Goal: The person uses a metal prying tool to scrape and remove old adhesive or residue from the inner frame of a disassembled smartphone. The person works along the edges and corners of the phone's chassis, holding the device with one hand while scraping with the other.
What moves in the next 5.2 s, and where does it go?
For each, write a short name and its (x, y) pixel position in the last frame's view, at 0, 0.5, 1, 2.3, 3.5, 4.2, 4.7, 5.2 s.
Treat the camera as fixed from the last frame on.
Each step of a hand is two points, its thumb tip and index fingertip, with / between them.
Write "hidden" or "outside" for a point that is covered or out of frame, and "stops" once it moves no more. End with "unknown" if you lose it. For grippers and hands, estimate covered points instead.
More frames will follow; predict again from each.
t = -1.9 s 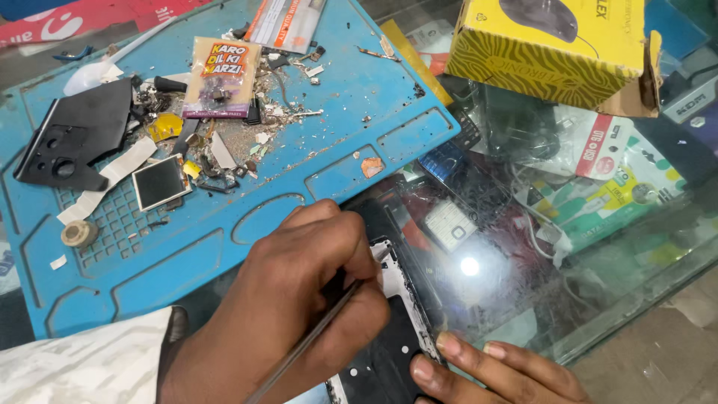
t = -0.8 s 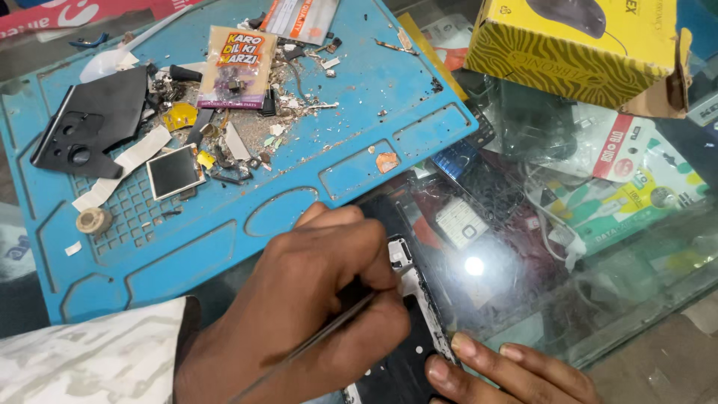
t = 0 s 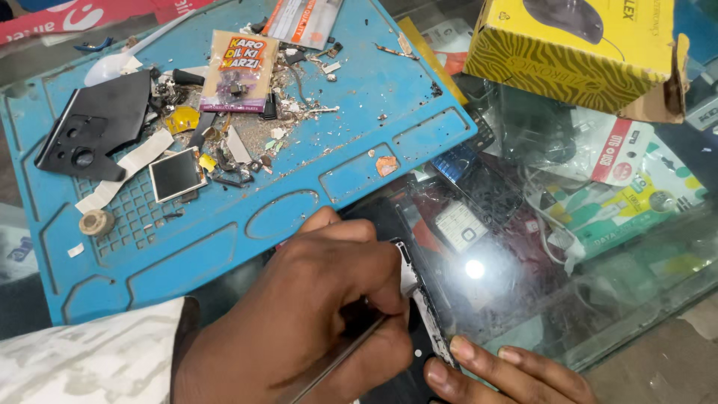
metal tweezers: (346, 355) (343, 357) (320, 344) (352, 357) (344, 347) (367, 359) (371, 362) (370, 367)
left hand: (406, 347)/(379, 330) (400, 340)/(374, 326) (392, 318)/(370, 312) (405, 339)/(379, 330) (411, 325)/(389, 314) (420, 354)/(392, 341) (421, 355)/(394, 344) (424, 363)/(393, 348)
right hand: (458, 395)/(451, 392) (448, 395)/(441, 389) (444, 398)/(438, 390) (448, 394)/(444, 387) (447, 392)/(445, 387) (449, 392)/(447, 377) (451, 396)/(446, 381) (445, 388)/(441, 383)

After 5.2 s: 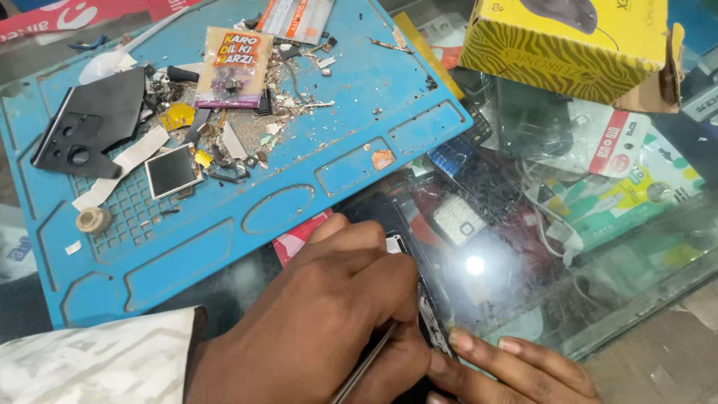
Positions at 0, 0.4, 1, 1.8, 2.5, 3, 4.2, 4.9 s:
disassembled smartphone frame: (395, 347) (394, 346) (394, 349) (397, 346) (400, 346) (400, 347) (402, 348) (408, 356)
metal tweezers: (367, 359) (361, 352) (364, 364) (345, 338) (391, 389) (392, 392) (384, 378) (261, 210)
left hand: (420, 355)/(389, 340) (422, 323)/(392, 314) (416, 354)/(391, 341) (430, 312)/(408, 300) (425, 389)/(402, 368) (428, 386)/(401, 370) (408, 378)/(386, 366) (359, 134)/(334, 146)
right hand: (444, 382)/(440, 377) (441, 385)/(439, 385) (442, 389)/(440, 382) (451, 388)/(444, 386) (467, 376)/(482, 390) (469, 374)/(481, 380) (452, 392)/outside outside/(461, 391)

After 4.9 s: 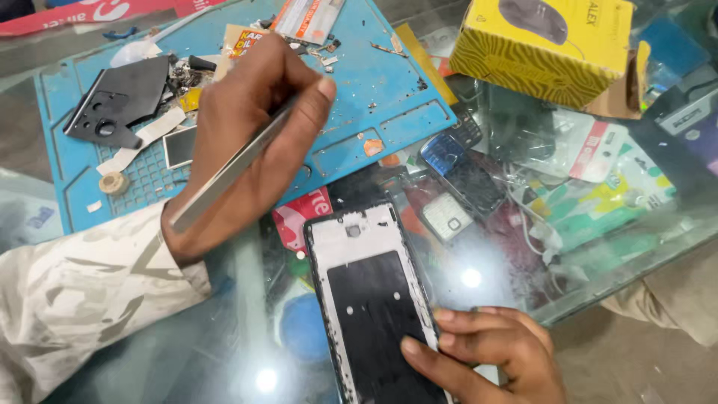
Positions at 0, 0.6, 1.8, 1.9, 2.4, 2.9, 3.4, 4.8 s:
disassembled smartphone frame: (372, 316) (384, 325) (369, 293) (375, 291) (369, 271) (374, 266) (377, 266) (364, 267)
metal tweezers: (241, 160) (316, 384) (284, 297) (291, 296) (292, 264) (298, 257) (300, 257) (375, 269)
left hand: (328, 100)/(308, 113) (400, 388)/(373, 306) (312, 306)/(353, 284) (320, 291)/(351, 279) (323, 275)/(341, 265) (334, 271)/(343, 260) (327, 275)/(344, 258) (415, 261)/(416, 243)
right hand: (430, 367)/(415, 347) outside/(419, 341) (465, 365)/(459, 365) (457, 365)/(451, 366) (461, 374)/(455, 386) (466, 379)/outside outside/(495, 401) (423, 332)/(414, 302)

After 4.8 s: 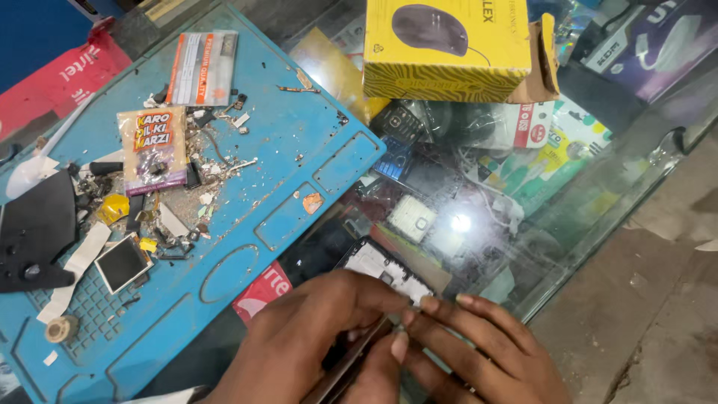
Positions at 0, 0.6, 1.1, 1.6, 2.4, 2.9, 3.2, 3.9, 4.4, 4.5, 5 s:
disassembled smartphone frame: (348, 337) (336, 333) (329, 354) (320, 347) (319, 351) (321, 354) (319, 364) (306, 364) (304, 362) (302, 363) (298, 362)
metal tweezers: (357, 357) (366, 386) (377, 398) (354, 370) (355, 371) (351, 373) (357, 396) (349, 394) (349, 393) (346, 403) hidden
left hand: (393, 336)/(390, 309) (383, 387)/(363, 364) (397, 397)/(363, 398) (371, 363)/(355, 343) (360, 370)/(356, 352) (364, 374)/(357, 356) (380, 387)/(367, 382) (364, 385)/(355, 374) (364, 388)/(354, 375) (363, 403)/(360, 382) (366, 397)/(358, 380)
right hand: (425, 368)/(408, 342) (421, 365)/(439, 287) (409, 350)/(414, 314) (404, 344)/(417, 301) (414, 350)/(419, 315) outside/(421, 330) outside/(412, 331) outside/(408, 343) outside/(406, 342) outside/(406, 341) (417, 401)/(406, 338)

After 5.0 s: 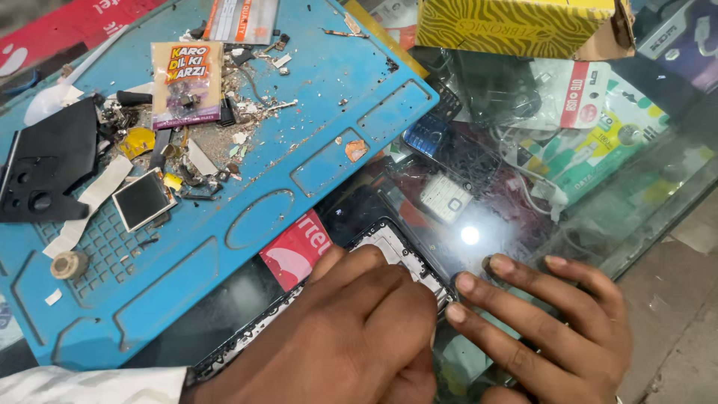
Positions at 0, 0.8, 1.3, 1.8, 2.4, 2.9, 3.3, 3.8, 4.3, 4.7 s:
left hand: (411, 367)/(407, 343) (415, 372)/(406, 335) (414, 360)/(398, 338) (411, 362)/(410, 331) (419, 379)/(416, 330) (407, 355)/(413, 321) (414, 360)/(412, 337) (420, 367)/(415, 332) (413, 359)/(417, 324) (421, 365)/(420, 325)
right hand: (481, 373)/(456, 306) (485, 372)/(455, 299) (484, 366)/(457, 300) (482, 348)/(458, 301) (480, 348)/(453, 296) (481, 355)/(454, 298) (486, 361)/(458, 298) (478, 355)/(455, 300) (481, 355)/(456, 296) (489, 348)/(458, 298)

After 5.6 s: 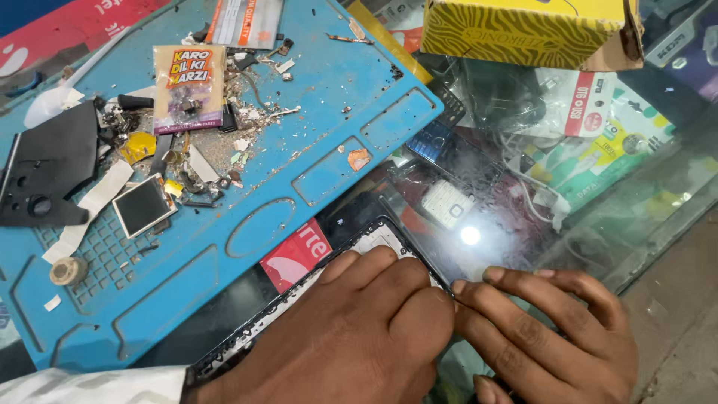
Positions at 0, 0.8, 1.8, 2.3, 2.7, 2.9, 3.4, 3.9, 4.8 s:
metal tweezers: hidden hidden (384, 364) (400, 368) (397, 366) (395, 365) (391, 363) (396, 362) (401, 366)
left hand: (416, 362)/(424, 327) (424, 366)/(430, 321) (434, 359)/(412, 324) (435, 363)/(417, 345) (426, 358)/(412, 334) (424, 356)/(412, 338) (425, 359)/(408, 336) (423, 365)/(413, 334) (422, 365)/(415, 329)

